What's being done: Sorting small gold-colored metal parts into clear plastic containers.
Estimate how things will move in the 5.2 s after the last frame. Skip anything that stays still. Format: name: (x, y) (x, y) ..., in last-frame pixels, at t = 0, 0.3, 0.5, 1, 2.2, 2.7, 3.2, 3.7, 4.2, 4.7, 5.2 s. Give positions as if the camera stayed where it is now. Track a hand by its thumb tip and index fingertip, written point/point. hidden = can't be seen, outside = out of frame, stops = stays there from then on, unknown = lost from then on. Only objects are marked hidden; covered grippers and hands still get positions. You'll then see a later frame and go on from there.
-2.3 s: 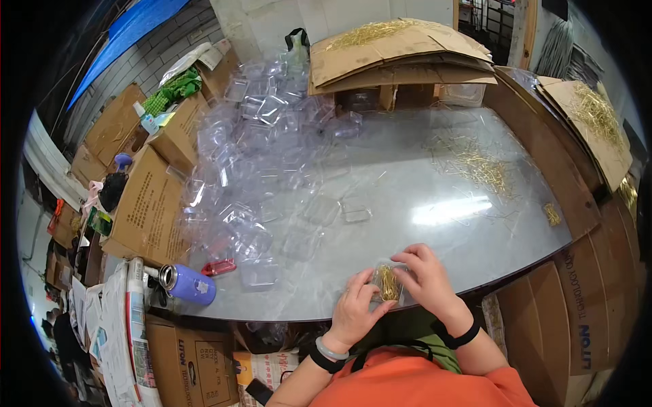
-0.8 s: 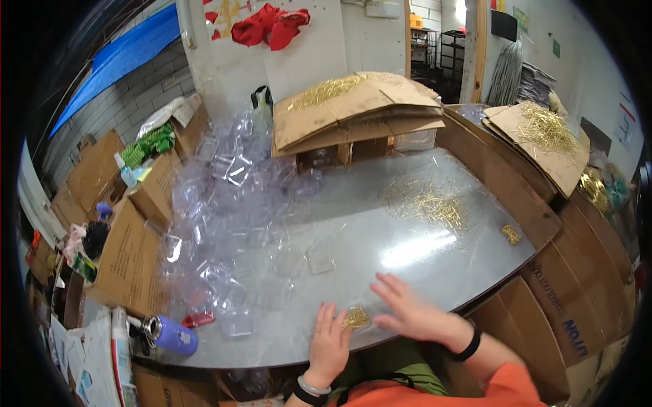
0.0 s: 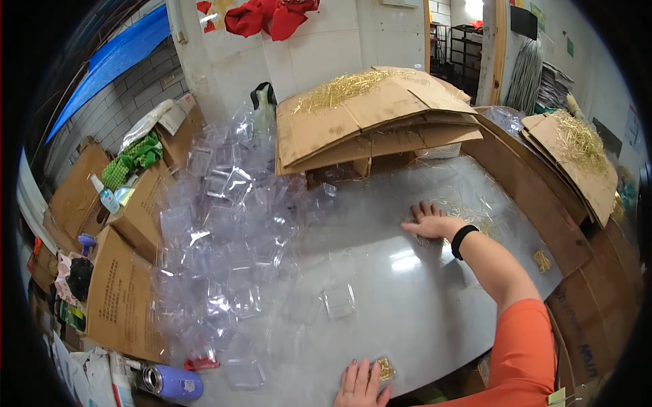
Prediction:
clear plastic box of gold pins: (383, 369) (385, 363) (380, 363) (361, 368) (329, 356) stops
small bunch of gold pins: (433, 216) (412, 273) (414, 305) (407, 318) (389, 342) (388, 359) (387, 365) (392, 360) (391, 359) (376, 368) (379, 360)
left hand: (385, 386)/(374, 365) (386, 379)/(377, 359) (378, 379)/(371, 359) (358, 381)/(344, 355) (389, 373)/(374, 348) (385, 373)/(377, 349) (383, 373)/(375, 350) (389, 373)/(381, 350) (390, 370)/(385, 350) (369, 387)/(362, 343) (376, 375)/(374, 354)
right hand: (403, 227)/(414, 208) (395, 314)/(393, 279) (399, 343)/(394, 306) (395, 353)/(399, 320) (396, 355)/(393, 341) (407, 355)/(409, 337) (394, 378)/(380, 350) (410, 367)/(405, 347) (411, 378)/(415, 345) (389, 381)/(379, 352) (389, 366)/(385, 353)

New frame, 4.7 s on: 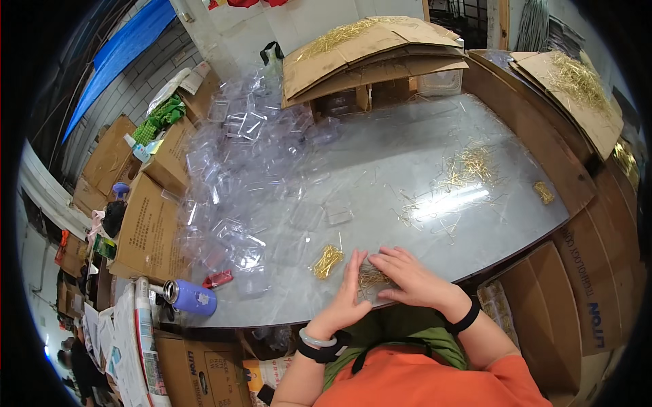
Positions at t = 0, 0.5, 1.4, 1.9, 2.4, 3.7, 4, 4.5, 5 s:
clear plastic box of gold pins: (327, 261) (327, 261) (327, 261) (327, 261) (327, 261) (336, 262) (354, 281) (385, 328) (382, 329)
small bunch of gold pins: (372, 278) (375, 271) (381, 271) hidden hidden (375, 278) (378, 271) (376, 280) (377, 321)
left hand: (365, 300)/(358, 250) (372, 287)/(370, 263) (376, 289)/(373, 260) (368, 290)/(368, 260) (373, 289)/(368, 256) (319, 272)/(321, 274) (332, 286)/(337, 288) (368, 325)/(372, 329) (367, 325)/(371, 328)
right hand: (385, 294)/(374, 259) (385, 280)/(381, 263) (382, 285)/(382, 259) (387, 282)/(379, 261) (382, 281)/(378, 267) (393, 279)/(386, 270) (393, 272)/(388, 261) (394, 280)/(386, 271) (397, 322)/(385, 312)

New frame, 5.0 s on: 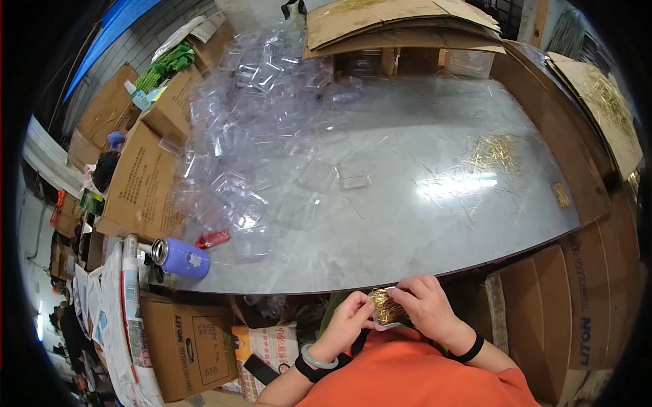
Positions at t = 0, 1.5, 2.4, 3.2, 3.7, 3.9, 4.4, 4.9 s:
clear plastic box of gold pins: (387, 308) (391, 257) (389, 258) (384, 261) (380, 258) (391, 250) (394, 246) (399, 247)
left hand: (371, 302)/(374, 305) (379, 268)/(375, 239) (376, 260)/(377, 245) (377, 254)/(378, 244) (334, 256)/(365, 235) (349, 255)/(363, 235) (390, 258)/(380, 230) (393, 256)/(386, 232)
right hand: (403, 302)/(392, 290) (393, 274)/(404, 239) (399, 255)/(406, 239) (373, 286)/(391, 242) (372, 273)/(390, 241) (384, 264)/(400, 233) (394, 265)/(401, 227) (411, 256)/(416, 225)

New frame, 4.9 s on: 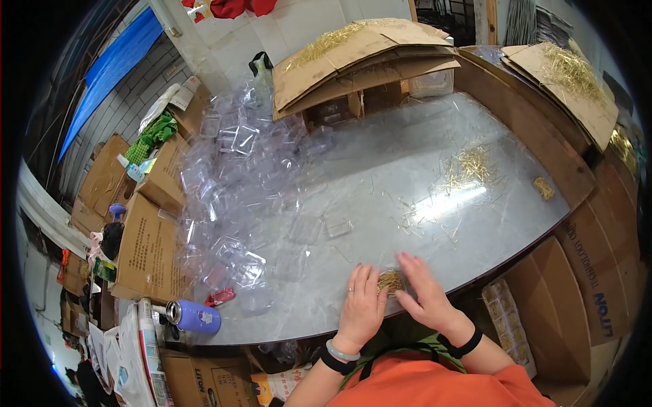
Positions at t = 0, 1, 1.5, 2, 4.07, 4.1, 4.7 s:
clear plastic box of gold pins: (389, 282) (384, 295) (387, 295) (388, 291) (391, 284) (391, 284) (382, 291)
left hand: (386, 290)/(375, 270) (388, 299)/(380, 282) (390, 297)/(379, 278) (387, 296)/(379, 280) (381, 295)/(368, 280) (383, 295)/(369, 279) (395, 306)/(374, 274)
right hand: (401, 288)/(400, 260) (395, 277)/(392, 264) (395, 279)/(396, 272) (399, 274)/(401, 268) (413, 277)/(415, 268) (413, 280)/(414, 272) (396, 294)/(392, 266)

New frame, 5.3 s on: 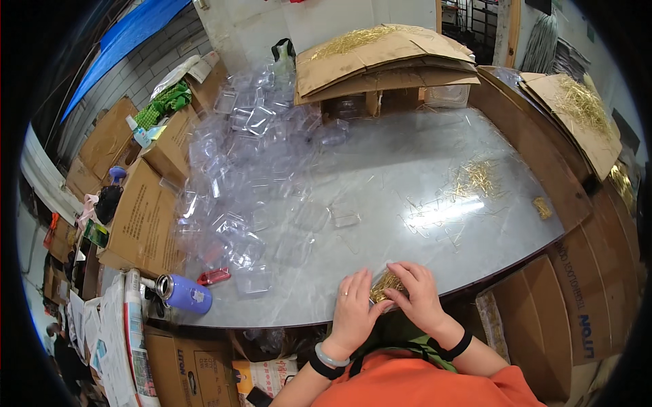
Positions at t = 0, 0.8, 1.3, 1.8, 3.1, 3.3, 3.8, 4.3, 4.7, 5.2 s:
clear plastic box of gold pins: (385, 288) (375, 296) (386, 278) (391, 274) (537, 209) (538, 208) stops
small bunch of gold pins: hidden hidden hidden hidden hidden hidden hidden (416, 216) (387, 229) (388, 241)
left hand: (388, 303)/(369, 273) (367, 314)/(350, 266) (385, 292)/(374, 262) (389, 293)/(374, 261) (369, 293)/(358, 268) (370, 292)/(359, 269) (375, 294)/(363, 271) (384, 296)/(367, 268) (392, 294)/(367, 266) (391, 293)/(367, 267)
right hand: (387, 293)/(392, 265) (374, 315)/(372, 284) (391, 295)/(392, 256) (404, 262)/(405, 241) (539, 211)/(552, 204) (537, 213)/(546, 205) (542, 209)/(550, 199) (436, 212)/(440, 188) (406, 233)/(399, 210) (450, 214)/(456, 191)

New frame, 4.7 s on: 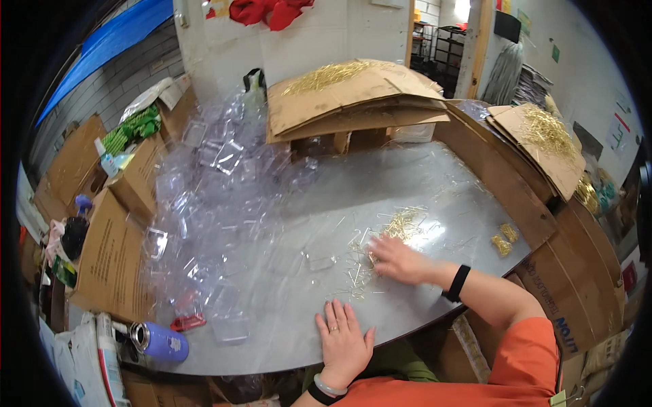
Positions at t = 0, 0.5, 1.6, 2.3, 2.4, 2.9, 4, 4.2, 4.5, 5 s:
small bunch of gold pins: (360, 268) (361, 279) (361, 279) (349, 311) (351, 311) (353, 310) (353, 317) stops
left hand: (370, 330)/(344, 306) (370, 330)/(344, 306) (374, 334)/(362, 305) (341, 335)/(318, 305) (344, 333)/(323, 302) (366, 332)/(340, 296) (359, 331)/(351, 309) (359, 332)/(354, 312) (358, 331)/(347, 312) (362, 329)/(345, 302)
right hand: (378, 271)/(370, 248) (420, 249)/(424, 226) (397, 298)/(403, 267) (365, 325)/(358, 298) (369, 323)/(364, 295) (379, 314)/(372, 298) (362, 283)/(372, 278) (340, 287)/(346, 277) (331, 298)/(325, 291) (377, 317)/(367, 305)

